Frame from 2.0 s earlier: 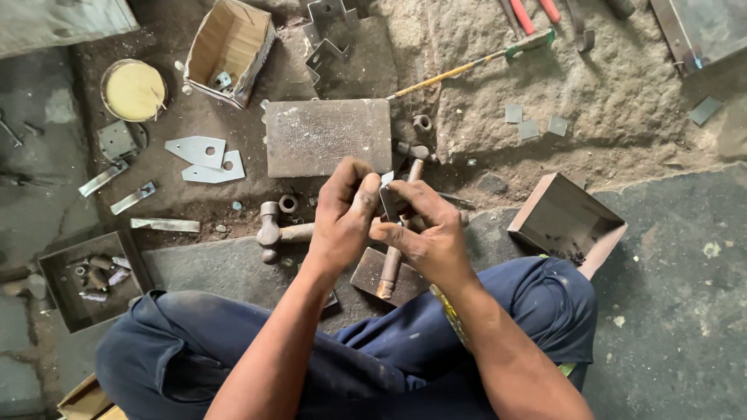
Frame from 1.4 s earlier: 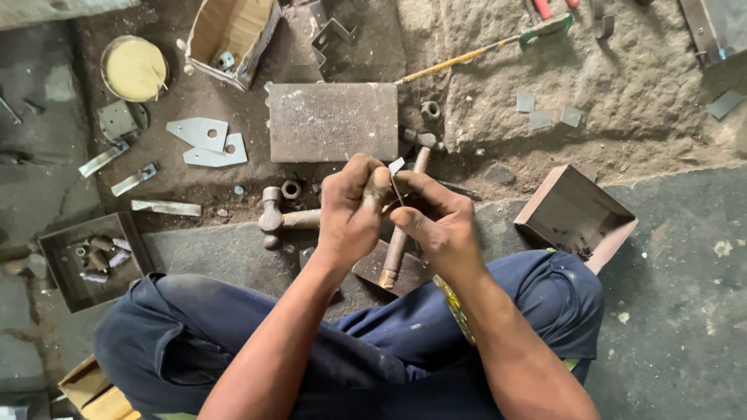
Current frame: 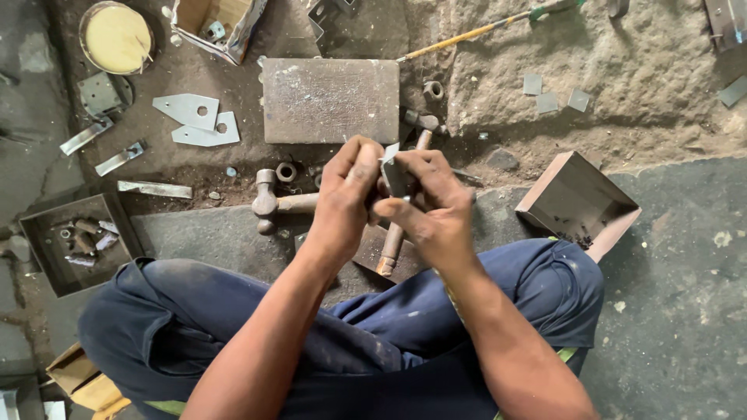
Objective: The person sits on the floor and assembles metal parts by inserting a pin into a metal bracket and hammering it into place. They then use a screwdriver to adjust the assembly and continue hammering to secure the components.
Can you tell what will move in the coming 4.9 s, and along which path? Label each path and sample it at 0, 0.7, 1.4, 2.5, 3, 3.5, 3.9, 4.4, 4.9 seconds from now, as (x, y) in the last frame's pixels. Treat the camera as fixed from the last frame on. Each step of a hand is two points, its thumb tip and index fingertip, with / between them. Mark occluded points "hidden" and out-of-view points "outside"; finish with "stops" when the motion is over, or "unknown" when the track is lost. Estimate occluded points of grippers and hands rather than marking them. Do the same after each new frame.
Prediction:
tapered metal bracket with pin: (392, 171) (409, 159) (373, 160) (392, 143) (398, 146) (402, 152) (400, 154) (399, 160) (385, 156)
yellow-handled screwdriver: (446, 286) (446, 286) (446, 286) (507, 270) (518, 260) (529, 261) (523, 259) (513, 254) (515, 249)
left hand: (370, 149)/(378, 175) (380, 146)/(400, 160) (378, 161)/(386, 143) (388, 152)/(402, 127) (385, 158)/(395, 127) (392, 161)/(394, 138) (390, 162)/(393, 147) (390, 176)/(390, 151) (370, 165)/(367, 141)
right hand: (378, 210)/(391, 162) (385, 184)/(410, 145) (443, 176)/(445, 169) (570, 340)/(572, 301) (583, 335)/(571, 292) (583, 327)/(590, 295) (574, 326)/(573, 289) (565, 327)/(564, 287) (571, 305)/(557, 283)

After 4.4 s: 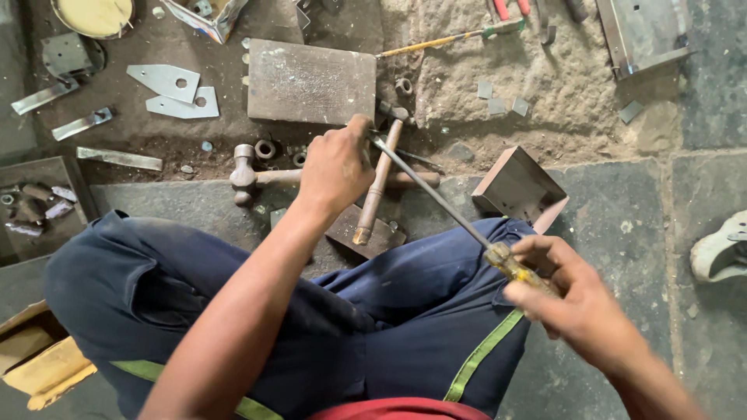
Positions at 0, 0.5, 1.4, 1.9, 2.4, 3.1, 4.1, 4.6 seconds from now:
tapered metal bracket with pin: (372, 139) (360, 134) (270, 55) (319, 81) (293, 82) (291, 103) (299, 99) (306, 103)
yellow-handled screwdriver: (469, 229) (469, 228) (434, 119) stops
small wooden-handled ball-peen hammer: (382, 175) (382, 175) (382, 175) (378, 161) (411, 178) (390, 145) (380, 95) (355, 91)
left hand: (363, 154)/(364, 129) (344, 142)/(343, 119) (257, 40)/(268, 24) (305, 70)/(323, 59) (288, 67)/(298, 58) (290, 93)/(280, 93) (295, 90)/(287, 86) (304, 96)/(294, 89)
right hand: (514, 283)/(512, 252) (518, 267)/(506, 251) (292, 133)/(306, 124) (364, 148)/(408, 116) (407, 198)/(432, 154) (387, 177)/(400, 127) (376, 144)/(380, 96) (362, 141)/(359, 83)

